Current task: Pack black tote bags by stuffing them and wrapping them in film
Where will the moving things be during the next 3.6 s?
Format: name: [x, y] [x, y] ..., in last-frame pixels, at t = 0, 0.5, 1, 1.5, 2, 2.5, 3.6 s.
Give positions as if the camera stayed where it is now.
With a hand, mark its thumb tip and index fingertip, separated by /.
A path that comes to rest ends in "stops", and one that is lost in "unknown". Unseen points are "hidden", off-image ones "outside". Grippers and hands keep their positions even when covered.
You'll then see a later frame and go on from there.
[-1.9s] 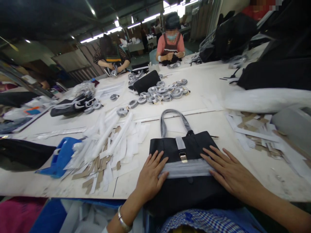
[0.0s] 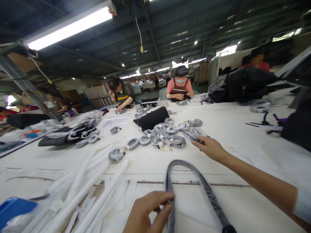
black tote bag with film band: [214, 230] [214, 230] [214, 230] [214, 230] outside hidden hidden
coiled film-wrapped strap: [195, 137] hidden hidden outside [208, 229] outside hidden
left hand: [171, 199]/[176, 190] [196, 188]/[197, 176] [207, 200]/[211, 191] [177, 165]/[173, 159] [181, 160]/[178, 160] [195, 167]/[192, 167] [206, 180]/[200, 170]
right hand: [193, 142]/[194, 145] [227, 168]/[217, 175] [211, 201]/[206, 194] [191, 168]/[191, 174] [182, 187]/[181, 186] [201, 188]/[194, 171] [217, 179]/[201, 183]

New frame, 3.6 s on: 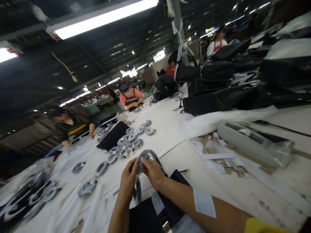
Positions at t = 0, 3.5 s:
left hand: [138, 161]/[139, 157] [137, 170]/[137, 160]
right hand: [141, 157]/[140, 164] [139, 168]/[140, 170]

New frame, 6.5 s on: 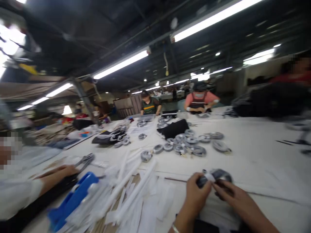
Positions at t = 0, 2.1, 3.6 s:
black tote bag with film band: [207, 227] outside outside
coiled film-wrapped strap: [214, 178] [215, 183] [208, 186]
left hand: [211, 181]/[208, 178] [217, 188]/[214, 183] [212, 183]/[212, 182]
right hand: [213, 186]/[214, 183] outside [212, 178]/[206, 176]

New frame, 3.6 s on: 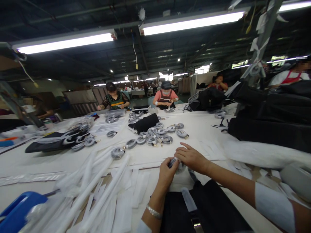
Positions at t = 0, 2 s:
black tote bag with film band: [202, 215] [190, 170]
left hand: [178, 160]/[178, 160] [145, 195]/[139, 181]
right hand: [178, 157]/[174, 157] [215, 147]/[207, 139]

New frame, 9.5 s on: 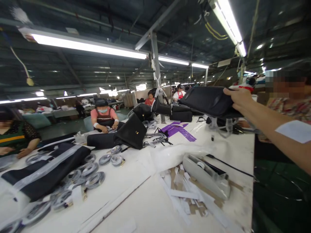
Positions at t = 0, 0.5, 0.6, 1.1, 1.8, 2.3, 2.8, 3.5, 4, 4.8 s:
black tote bag with gold clasp: [207, 102] [168, 101] [149, 156] outside outside outside outside outside outside outside
right hand: [227, 88]/[229, 89] [216, 84]/[201, 87] [200, 130]/[186, 122] outside outside outside outside outside outside [94, 227]/[100, 225]

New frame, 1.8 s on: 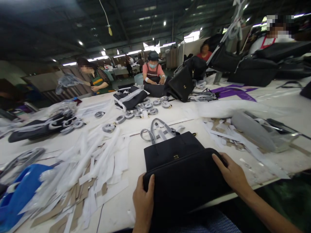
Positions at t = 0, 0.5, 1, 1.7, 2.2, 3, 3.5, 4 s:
black tote bag with gold clasp: [182, 170] [187, 175] [190, 174] [184, 169] [188, 171] [189, 167] [191, 171] [195, 177]
left hand: [152, 176]/[149, 175] [150, 180]/[148, 176] [168, 139]/[169, 140] [164, 135]/[160, 134] [171, 137]/[170, 132] [172, 131]/[172, 130] [173, 145]/[171, 138] [172, 145]/[173, 145]
right hand: [213, 155]/[213, 156] [221, 160]/[217, 158] [227, 166]/[223, 160] [227, 169]/[227, 159] [250, 162]/[239, 148] [168, 117]/[169, 119] [171, 124]/[172, 128] [175, 134]/[179, 138]

